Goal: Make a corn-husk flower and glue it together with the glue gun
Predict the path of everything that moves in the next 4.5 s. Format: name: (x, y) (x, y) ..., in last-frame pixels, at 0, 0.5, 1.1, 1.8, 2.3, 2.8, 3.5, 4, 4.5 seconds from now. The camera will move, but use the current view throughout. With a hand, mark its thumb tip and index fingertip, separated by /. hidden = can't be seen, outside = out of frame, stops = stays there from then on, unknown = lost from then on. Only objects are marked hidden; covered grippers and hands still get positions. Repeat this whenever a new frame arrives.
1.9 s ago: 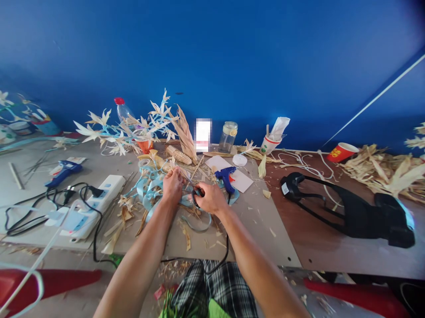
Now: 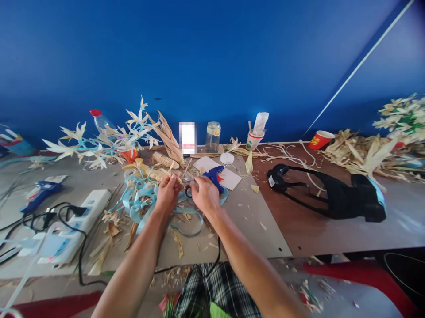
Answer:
small corn-husk flower: (172, 172) (179, 172) (186, 172) (189, 176) (190, 180) (192, 185) stops
left hand: (178, 173)/(178, 178) (183, 177)/(183, 179) (183, 177)/(189, 175) (187, 183)/(187, 182) (187, 190)/(192, 180) (188, 194)/(194, 185) (188, 194)/(190, 191) stops

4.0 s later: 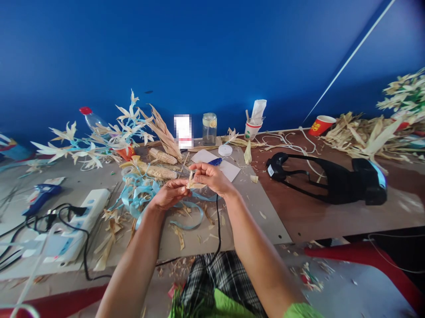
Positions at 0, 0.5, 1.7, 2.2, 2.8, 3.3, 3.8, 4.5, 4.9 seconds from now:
small corn-husk flower: (192, 181) (191, 181) (183, 168) (174, 164) (173, 164) (168, 163) (165, 164) (170, 167) (170, 167)
blue glue gun: (216, 163) (216, 163) (216, 163) (204, 168) (204, 166) (201, 159) (170, 171) (173, 175) (175, 173)
narrow corn-husk petal: hidden hidden (198, 166) hidden hidden hidden (194, 164) (188, 169) (188, 168)
left hand: (185, 190)/(188, 185) (185, 190)/(189, 187) (180, 177)/(179, 174) (175, 173)/(173, 172) (174, 173)/(173, 171) (171, 171)/(170, 171) (168, 171)/(166, 171) stops
right hand: (193, 179)/(190, 169) (192, 180)/(190, 167) (204, 168)/(201, 168) (211, 171)/(217, 165) (211, 172)/(217, 167) (210, 160)/(210, 161) (191, 176)/(186, 175) (186, 179)/(183, 180) (186, 179)/(187, 184)

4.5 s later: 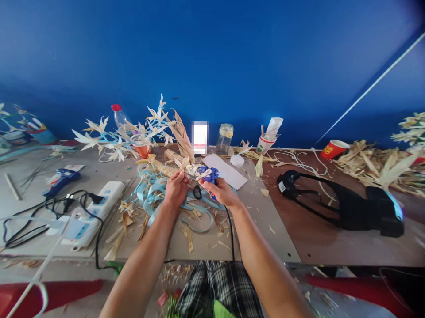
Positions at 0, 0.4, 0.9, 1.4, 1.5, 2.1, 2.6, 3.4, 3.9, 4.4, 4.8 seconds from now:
small corn-husk flower: (188, 169) (188, 168) (189, 168) (189, 168) (189, 168) (189, 168) (183, 166) (194, 167) (202, 170) (203, 172) (202, 175)
blue glue gun: (209, 176) (209, 175) (209, 174) (210, 175) (209, 175) (210, 174) (219, 169) (228, 174) stops
narrow corn-husk petal: (206, 173) (206, 172) (206, 172) (206, 173) (206, 173) (207, 171) (213, 166) (206, 169) (205, 174) hidden hidden
left hand: (186, 171)/(183, 173) (186, 172)/(183, 173) (186, 172)/(183, 173) (186, 172)/(183, 173) (186, 172)/(183, 173) (186, 172)/(183, 173) (186, 172)/(183, 172) (194, 175)/(193, 174) (201, 178)/(201, 177) (201, 183)/(202, 178) (196, 179)/(199, 178)
right hand: (204, 182)/(200, 183) (204, 182)/(203, 188) (204, 182)/(208, 190) (204, 183)/(209, 191) (204, 182)/(209, 190) (205, 182)/(209, 190) (211, 175)/(210, 178) (212, 175)/(207, 173) (205, 179)/(200, 179) (208, 181)/(199, 180) (212, 173)/(207, 176)

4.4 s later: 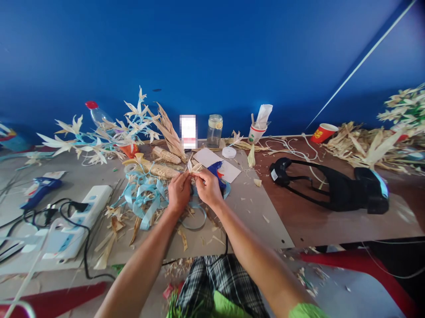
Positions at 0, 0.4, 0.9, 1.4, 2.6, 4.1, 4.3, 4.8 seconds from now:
left hand: (191, 180)/(192, 175) (186, 176)/(189, 175) stops
right hand: (198, 177)/(189, 177) (202, 169)/(197, 172) (196, 174)/(197, 175) (196, 174)/(197, 177) (196, 175)/(196, 176) (198, 170)/(199, 176) (196, 172)/(198, 177) (205, 165)/(199, 172)

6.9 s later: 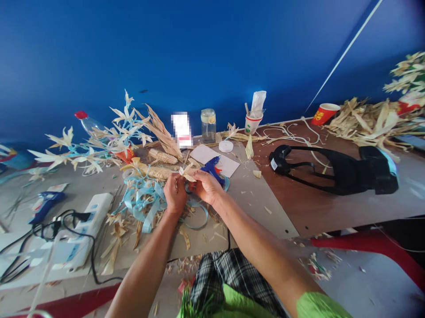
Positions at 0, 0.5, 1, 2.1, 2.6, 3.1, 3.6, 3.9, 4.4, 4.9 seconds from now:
small corn-husk flower: (186, 172) (186, 171) (184, 167) (178, 164) (188, 168) (185, 170) (167, 165) (163, 164) (166, 166) (158, 166)
left hand: (181, 178)/(183, 179) (180, 178)/(183, 178) (182, 176)/(181, 177) (180, 172)/(177, 174) (188, 177)/(187, 174) (187, 177)/(187, 174) (173, 170)/(173, 174) (167, 169)/(167, 173) (168, 171)/(171, 174) (161, 170)/(167, 172)
right hand: (191, 179)/(194, 176) (190, 177)/(193, 179) (188, 184)/(190, 183) (193, 176)/(191, 173) (187, 174)/(189, 173) (187, 176)/(186, 177) (200, 168)/(196, 165) (204, 162)/(204, 163) (203, 165)/(204, 163) (199, 162)/(200, 159)

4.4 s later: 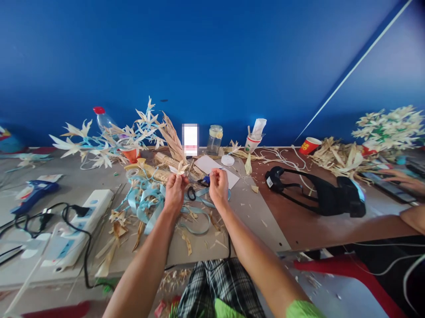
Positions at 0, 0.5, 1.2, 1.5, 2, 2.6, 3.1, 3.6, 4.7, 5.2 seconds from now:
small corn-husk flower: (179, 169) (171, 169) (178, 169) (186, 171) (190, 172) (187, 173) (174, 168) (181, 170) (185, 173) (186, 174)
blue glue gun: (207, 180) (207, 180) (207, 180) (207, 180) (207, 180) (207, 180) (207, 180) (216, 173) (219, 172) (226, 170)
wide corn-husk strip: (197, 170) (197, 170) (202, 158) (202, 174) (203, 175) (192, 177) (184, 175) (192, 179) (195, 183) (197, 186)
left hand: (181, 174)/(182, 177) (175, 173)/(178, 175) (180, 175)/(179, 176) (189, 179)/(187, 179) (195, 181)/(192, 179) (192, 179)/(185, 176) (180, 174)/(172, 174) (186, 176)/(179, 176) (190, 179)/(184, 179) (191, 180)/(186, 178)
right hand: (213, 173)/(213, 172) (209, 170)/(210, 167) (202, 164)/(201, 166) (201, 173)/(201, 175) (203, 176)/(204, 177) (197, 182)/(197, 179) (203, 184)/(200, 181) (206, 180)/(204, 178) (223, 180)/(222, 171) (212, 175)/(208, 173)

